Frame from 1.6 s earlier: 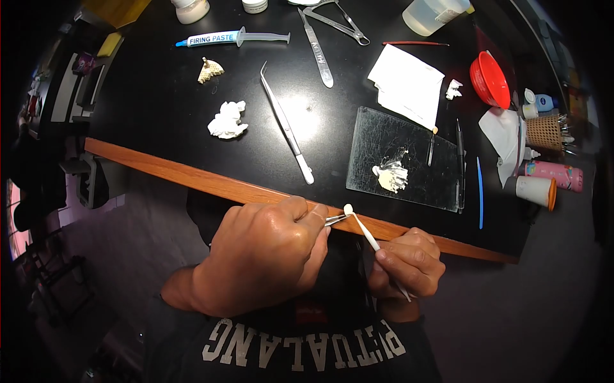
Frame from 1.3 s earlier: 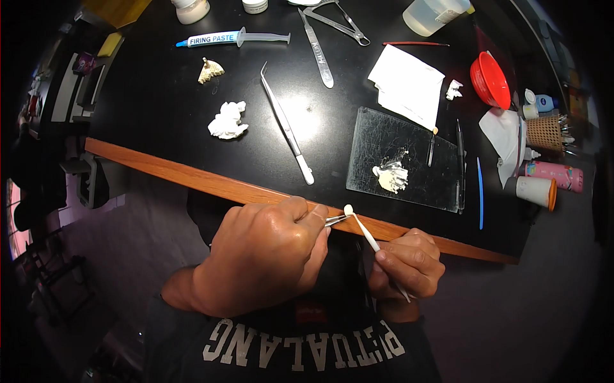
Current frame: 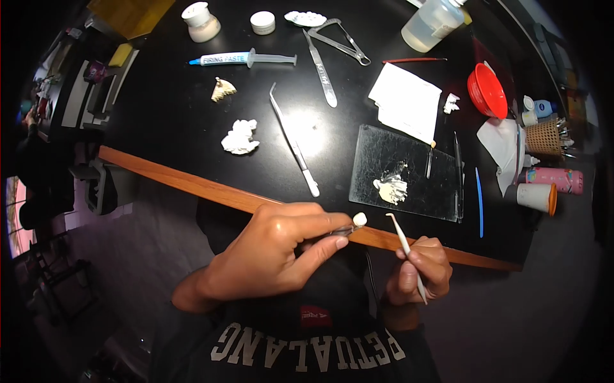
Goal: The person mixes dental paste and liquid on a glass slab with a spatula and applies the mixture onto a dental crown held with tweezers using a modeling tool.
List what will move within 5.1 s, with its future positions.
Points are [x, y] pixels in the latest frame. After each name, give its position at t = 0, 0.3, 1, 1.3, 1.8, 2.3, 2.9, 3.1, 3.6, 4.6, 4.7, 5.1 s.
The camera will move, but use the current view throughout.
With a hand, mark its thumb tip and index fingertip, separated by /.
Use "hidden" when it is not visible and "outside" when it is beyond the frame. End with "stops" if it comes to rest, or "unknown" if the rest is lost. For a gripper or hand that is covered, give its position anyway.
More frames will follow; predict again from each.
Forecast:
white modeling tool: [409, 255] [413, 251] [434, 206] [446, 187] [442, 183] [435, 192] stops
metal locking tweezers: [334, 233] [320, 218] [292, 219] [282, 230] [278, 244] [228, 214] [248, 203] [252, 208] [257, 205] [273, 210] [274, 207] [272, 205]
curved-tip metal tweezers: [294, 145] [294, 145] [294, 145] [294, 145] [294, 145] [290, 128] [238, 282] [252, 281] [267, 275] [252, 287] [247, 288] [242, 279]
small white dental crown: [360, 219] [340, 198] [313, 191] [299, 199] [292, 212] [213, 152] hidden hidden hidden hidden hidden hidden
left hand: [334, 239]/[345, 221] [330, 224]/[340, 209] [309, 220]/[312, 209] [289, 238]/[303, 215] [281, 249]/[293, 219] [231, 208]/[240, 164] [255, 210]/[263, 160] [260, 214]/[266, 166] [266, 219]/[264, 167] [278, 216]/[279, 160] [276, 213]/[280, 158] [273, 206]/[283, 152]
right hand: [404, 261]/[409, 253] [413, 256]/[419, 246] [421, 224]/[427, 208] [403, 213]/[438, 187] [411, 206]/[436, 180] [313, 148]/[321, 147] [279, 278]/[264, 263] [291, 275]/[273, 260] [296, 258]/[283, 254] [298, 275]/[282, 261] [299, 275]/[283, 262] [294, 275]/[278, 259]

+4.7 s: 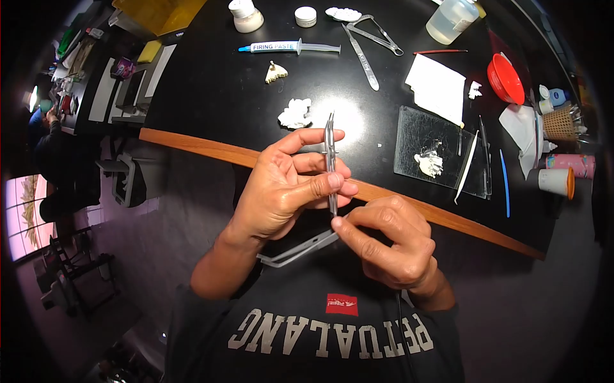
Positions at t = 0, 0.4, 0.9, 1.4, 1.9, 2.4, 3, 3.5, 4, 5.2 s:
white modeling tool: [467, 168] [467, 168] [467, 168] [467, 168] [467, 168] [468, 167] [498, 205] [462, 189] [452, 181] [442, 186]
metal locking tweezers: [332, 172] [331, 169] [346, 174] [316, 179] [308, 187] [328, 161] [402, 124] [382, 114] [379, 118] [375, 119]
curved-tip metal tweezers: [307, 248] [304, 236] [315, 237] [378, 162] [365, 160] [378, 171] stops
small white dental crown: hidden hidden hidden [324, 135] [316, 150] [363, 149] [417, 126] [420, 137] [421, 137] [417, 140]
left hand: [338, 174]/[334, 131] [336, 167]/[338, 125] [349, 170]/[353, 134] [322, 190]/[321, 151] [312, 201]/[315, 164] [330, 170]/[351, 143] [386, 125]/[400, 112] [387, 125]/[411, 113] [386, 133]/[408, 119] [383, 133]/[401, 121]
right hand: [355, 236]/[344, 219] [351, 234]/[343, 213] [363, 233]/[352, 217] [389, 189]/[393, 183] [369, 183]/[374, 176] [477, 174]/[470, 162] [492, 205]/[508, 203] [463, 203]/[464, 185] [452, 200]/[455, 181] [433, 198]/[441, 184]

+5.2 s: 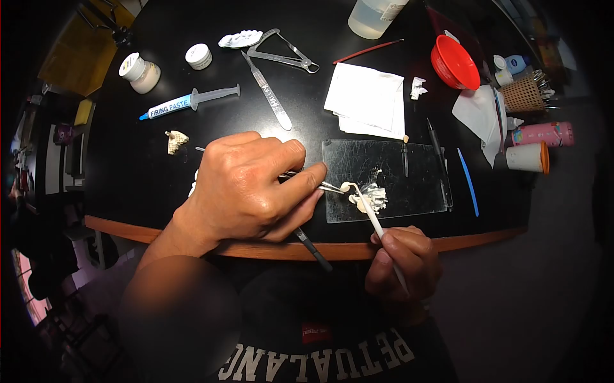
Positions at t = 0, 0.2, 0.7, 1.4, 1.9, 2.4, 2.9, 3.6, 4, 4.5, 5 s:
white modeling tool: [382, 237] [381, 236] [379, 236] [378, 236] [378, 237] [407, 245] [401, 248] [386, 240] stops
right hand: [374, 250]/[380, 237] [373, 249]/[379, 236] [372, 250]/[376, 238] [372, 250]/[376, 237] [372, 250]/[377, 239] [406, 252]/[404, 240] [397, 249]/[397, 240] [376, 253]/[384, 240] stops

